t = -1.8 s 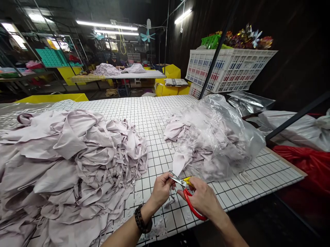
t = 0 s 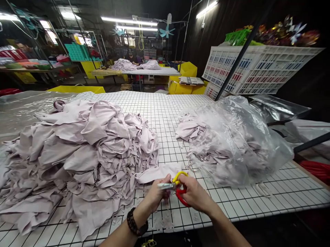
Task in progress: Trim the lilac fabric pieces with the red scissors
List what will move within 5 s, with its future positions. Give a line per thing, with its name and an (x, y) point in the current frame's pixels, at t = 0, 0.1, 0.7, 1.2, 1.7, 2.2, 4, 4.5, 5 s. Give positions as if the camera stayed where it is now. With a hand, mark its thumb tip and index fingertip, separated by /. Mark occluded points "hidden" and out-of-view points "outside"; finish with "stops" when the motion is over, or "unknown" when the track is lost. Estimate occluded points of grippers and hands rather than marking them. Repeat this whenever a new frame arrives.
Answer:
red and yellow scissors: (176, 187) (178, 189) (178, 176) (182, 184) (177, 188) (178, 190) (187, 136) (196, 141) (197, 156)
lilac fabric piece: (157, 174) (157, 174) (159, 175) (162, 178) (158, 177) (157, 178) (118, 109) hidden hidden
lilac fabric piece: hidden hidden hidden hidden hidden hidden hidden (186, 135) (170, 180)
left hand: (170, 177)/(175, 185) (173, 177)/(175, 184) (165, 178)/(168, 184) (164, 176)/(164, 181) (166, 178)/(165, 184) (166, 179)/(165, 186) (134, 124)/(133, 116) (169, 158)/(167, 148) (167, 164)/(169, 162)
right hand: (180, 187)/(180, 189) (180, 190)/(180, 190) (171, 176)/(173, 173) (174, 189)/(180, 185) (171, 196)/(180, 189) (172, 194)/(183, 194) (186, 137)/(188, 135) (187, 142)/(189, 143) (187, 157)/(192, 156)

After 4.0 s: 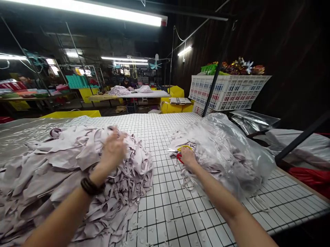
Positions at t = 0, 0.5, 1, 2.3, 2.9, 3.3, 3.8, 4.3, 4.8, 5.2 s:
red and yellow scissors: (179, 152) (186, 157) (187, 172) (158, 193) (169, 181) (182, 188) (180, 208) (179, 207) (164, 201) (173, 203)
lilac fabric piece: hidden (177, 152) (164, 201) (144, 227) (146, 218) (150, 189) (162, 183) (160, 184) stops
left hand: (128, 146)/(127, 138) (162, 177)/(161, 167) (160, 183)/(162, 181) (129, 237)/outside (124, 212)/(130, 213) (145, 161)/(151, 160) (163, 193)/(165, 207) (164, 204)/(168, 209) (154, 200)/(156, 205) (153, 198)/(155, 203)
right hand: (179, 154)/(180, 152) (178, 159)/(180, 159) (179, 174)/(183, 172) (157, 201)/(155, 194) (166, 189)/(167, 189) (177, 196)/(177, 197) (172, 210)/(172, 211) (170, 209)/(172, 204) (156, 202)/(160, 201) (168, 209)/(174, 204)

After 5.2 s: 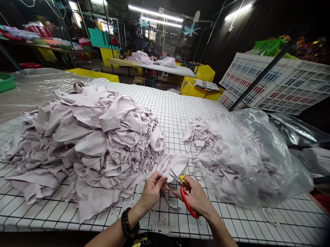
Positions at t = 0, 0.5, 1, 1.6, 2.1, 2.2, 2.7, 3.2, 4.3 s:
red and yellow scissors: (183, 187) (178, 189) (179, 192) (180, 192) (190, 176) (184, 174) (189, 166) (194, 189) (184, 179)
lilac fabric piece: (172, 165) (172, 167) (173, 169) (174, 169) (170, 168) (168, 167) (169, 166) (164, 174) (163, 175)
left hand: (166, 177)/(166, 182) (167, 181)/(167, 184) (168, 182)/(167, 186) (169, 183)/(167, 188) (152, 169)/(153, 170) (148, 166)/(149, 165) (163, 175)/(164, 178) (179, 177)/(181, 184) (176, 181)/(177, 187)
right hand: (177, 190)/(184, 188) (176, 193)/(182, 191) (176, 193)/(186, 195) (179, 193)/(186, 198) (185, 179)/(187, 178) (182, 177)/(183, 174) (183, 166)/(184, 164) (185, 186)/(188, 186) (175, 176)/(177, 173)

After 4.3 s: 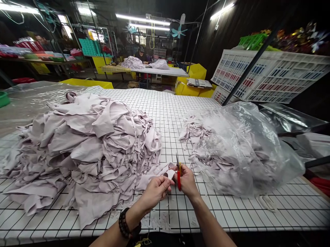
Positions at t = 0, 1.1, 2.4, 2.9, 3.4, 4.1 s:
red and yellow scissors: (179, 175) (182, 186) (191, 184) (181, 144) (177, 161) (164, 209)
lilac fabric piece: (159, 174) (158, 175) (169, 178) (130, 105) hidden hidden
left hand: (171, 178)/(173, 184) (170, 178)/(172, 183) (171, 183)/(168, 176) (129, 115)/(123, 111) (165, 143)/(164, 148) (165, 171)/(167, 171)
right hand: (171, 174)/(172, 170) (176, 191)/(185, 189) (183, 185)/(191, 188) (181, 142)/(184, 142) unknown

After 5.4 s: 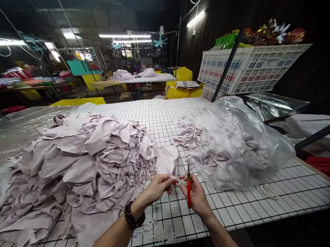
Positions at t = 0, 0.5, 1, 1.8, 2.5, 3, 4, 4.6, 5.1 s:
red and yellow scissors: (189, 184) (188, 183) (188, 190) (188, 193) (182, 166) (190, 161) (187, 179) (176, 176) (175, 183)
lilac fabric piece: (167, 160) (168, 161) (169, 161) (168, 162) (167, 167) (146, 163) (164, 167) (161, 171) (157, 178)
left hand: (174, 178)/(178, 183) (175, 177)/(178, 183) (176, 179)/(176, 184) (176, 180)/(175, 187) (165, 184)/(167, 192) (148, 138)/(147, 147) (174, 182)/(172, 186) unknown
right hand: (179, 185)/(183, 180) (179, 181)/(184, 181) (181, 195)/(189, 191) (183, 193)/(192, 197) (180, 169)/(182, 166) (182, 165)/(186, 164) (180, 181)/(182, 178) (167, 177)/(170, 175) (170, 189)/(178, 184)

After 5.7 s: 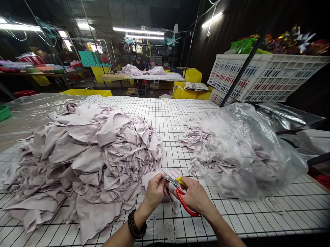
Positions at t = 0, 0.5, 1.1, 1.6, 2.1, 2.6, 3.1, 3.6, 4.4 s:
red and yellow scissors: (179, 187) (181, 189) (190, 187) (191, 172) (160, 217) (185, 208) (195, 196) (207, 196) (205, 203)
lilac fabric piece: (164, 178) (165, 178) (168, 183) (135, 114) hidden hidden hidden hidden hidden
left hand: (168, 177)/(168, 182) (168, 178)/(169, 183) (173, 192)/(171, 180) (132, 116)/(128, 111) (183, 186)/(179, 198) (178, 197)/(179, 190) (182, 197)/(181, 203) (194, 187)/(194, 193) (197, 188)/(194, 194)
right hand: (174, 189)/(183, 190) (176, 189)/(185, 193) (187, 189)/(192, 192) (194, 174)/(193, 173) (159, 227)/(161, 220) (179, 213)/(180, 209) (195, 202)/(191, 194) (198, 193)/(200, 190) (200, 205)/(207, 205)

